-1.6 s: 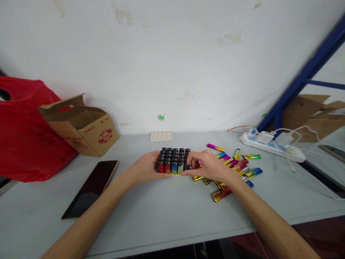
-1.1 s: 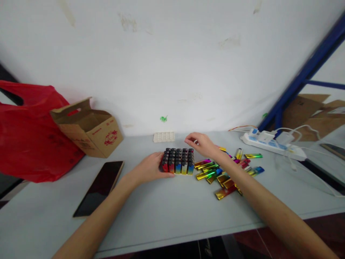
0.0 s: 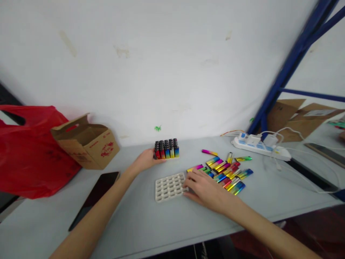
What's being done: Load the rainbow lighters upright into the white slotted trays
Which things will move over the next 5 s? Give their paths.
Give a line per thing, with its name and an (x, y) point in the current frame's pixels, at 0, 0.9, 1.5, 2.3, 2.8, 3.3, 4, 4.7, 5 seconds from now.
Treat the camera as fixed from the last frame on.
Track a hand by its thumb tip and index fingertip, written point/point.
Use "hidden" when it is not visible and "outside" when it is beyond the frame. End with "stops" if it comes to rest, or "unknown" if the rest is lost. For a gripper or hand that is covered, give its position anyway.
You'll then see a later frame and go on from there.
white slotted tray: (171, 187) (182, 170) (183, 175) (179, 175) (179, 175) stops
pink-gold lighter: (210, 153) (195, 137) (189, 154) (172, 162) (168, 162) stops
pink-gold lighter: (212, 161) (212, 161) (212, 161) (212, 161) (212, 161) (201, 163) (192, 151) (187, 157) (189, 158)
left hand: (167, 160)/(159, 155) (174, 182)/(169, 172) (175, 189)/(171, 172) (175, 188)/(170, 173) (174, 187)/(168, 175) (172, 184)/(167, 173) stops
right hand: (185, 194)/(185, 189) (191, 138)/(192, 140) (187, 148)/(192, 159) (172, 164)/(171, 163) (176, 168)/(173, 164) (203, 163)/(204, 163) (189, 147)/(194, 152) (179, 156)/(188, 164) (182, 158)/(191, 165)

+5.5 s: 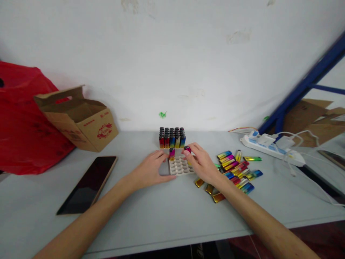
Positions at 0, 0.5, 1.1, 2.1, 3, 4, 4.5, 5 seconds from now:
pink-gold lighter: (188, 153) (179, 159) (174, 154) stops
green-gold lighter: (211, 164) (211, 164) hidden (204, 143) (198, 152) (177, 160) (174, 158) (174, 158)
right hand: (184, 151)/(188, 159) (174, 161)/(178, 162) (183, 155)/(186, 157) (199, 139)/(201, 142) (192, 142)/(197, 156) (175, 161)/(177, 163) (218, 138)/(218, 139) (214, 150)/(221, 148)

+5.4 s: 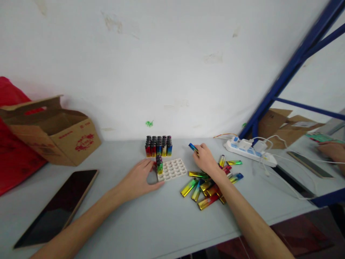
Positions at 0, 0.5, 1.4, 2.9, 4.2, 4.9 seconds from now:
blue-gold lighter: (194, 148) (185, 150) (169, 164) (162, 169) stops
pink-gold lighter: (207, 166) (207, 166) (207, 166) (207, 166) (187, 145) (175, 157)
right hand: (195, 152)/(192, 147) (179, 147)/(181, 153) (166, 162)/(172, 169) (209, 160)/(209, 158) (186, 142)/(187, 147) (173, 156)/(175, 163)

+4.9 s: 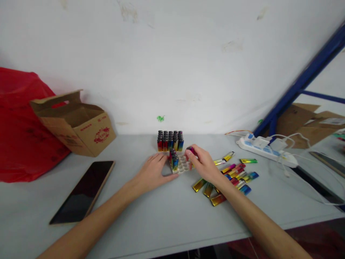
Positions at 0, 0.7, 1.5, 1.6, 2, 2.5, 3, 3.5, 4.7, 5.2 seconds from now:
white slotted tray: (183, 165) (182, 164) (183, 164) (182, 165) (180, 168) (181, 172) (181, 173) (181, 174) (182, 170) (182, 171)
pink-gold lighter: (191, 152) (180, 165) (172, 171) stops
silver-gold lighter: (229, 156) (229, 156) (231, 155) (229, 154) (214, 144) (197, 154) (186, 161) (177, 158) stops
blue-gold lighter: hidden hidden hidden hidden hidden (227, 178) (227, 178) (227, 178) (220, 162) (197, 141)
left hand: (177, 174)/(171, 162) (178, 174)/(170, 163) (172, 172)/(169, 162) (171, 173)/(169, 163) (167, 177)/(170, 163) (172, 180)/(170, 164) stops
right hand: (185, 151)/(187, 158) (177, 166)/(181, 168) (229, 147)/(234, 148) (226, 151)/(230, 149) (208, 137)/(207, 142) (187, 152)/(197, 163) (181, 153)/(186, 162) (174, 162)/(176, 162) (223, 162)/(222, 160) (188, 135)/(191, 147)

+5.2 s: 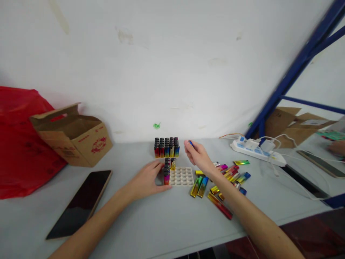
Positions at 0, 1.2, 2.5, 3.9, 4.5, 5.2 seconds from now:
blue-gold lighter: (191, 146) (176, 166) (173, 166) hidden hidden hidden
red-gold lighter: (220, 206) (220, 206) (210, 163) (177, 165) (175, 167) (172, 167)
right hand: (183, 141)/(187, 152) (171, 168)/(176, 170) (209, 155)/(205, 153) (173, 162)/(181, 170) (172, 172)/(176, 170) (200, 182)/(195, 180)

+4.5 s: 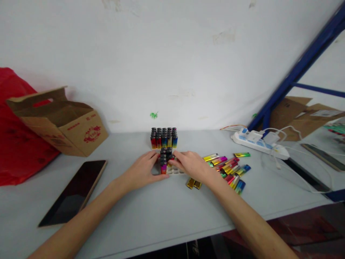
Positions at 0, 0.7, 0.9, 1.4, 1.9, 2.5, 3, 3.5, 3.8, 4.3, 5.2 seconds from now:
green-gold lighter: (191, 183) (192, 178) (188, 173) (185, 144) (189, 148) (188, 153) (184, 150) (173, 163) (172, 166) (170, 162) (170, 162)
silver-gold lighter: (210, 157) (210, 157) (210, 157) (210, 157) (210, 157) (210, 157) (210, 157) (210, 157) (210, 157) (210, 157) (191, 144)
right hand: (169, 163)/(173, 161) (198, 174)/(192, 171) (195, 172)/(193, 169) (181, 134)/(181, 138) (181, 146)/(188, 158) (179, 152)/(186, 160) (176, 148)/(178, 153) (168, 163)/(173, 166) (166, 167)/(172, 166) (200, 154)/(199, 152) (187, 138)/(187, 146)

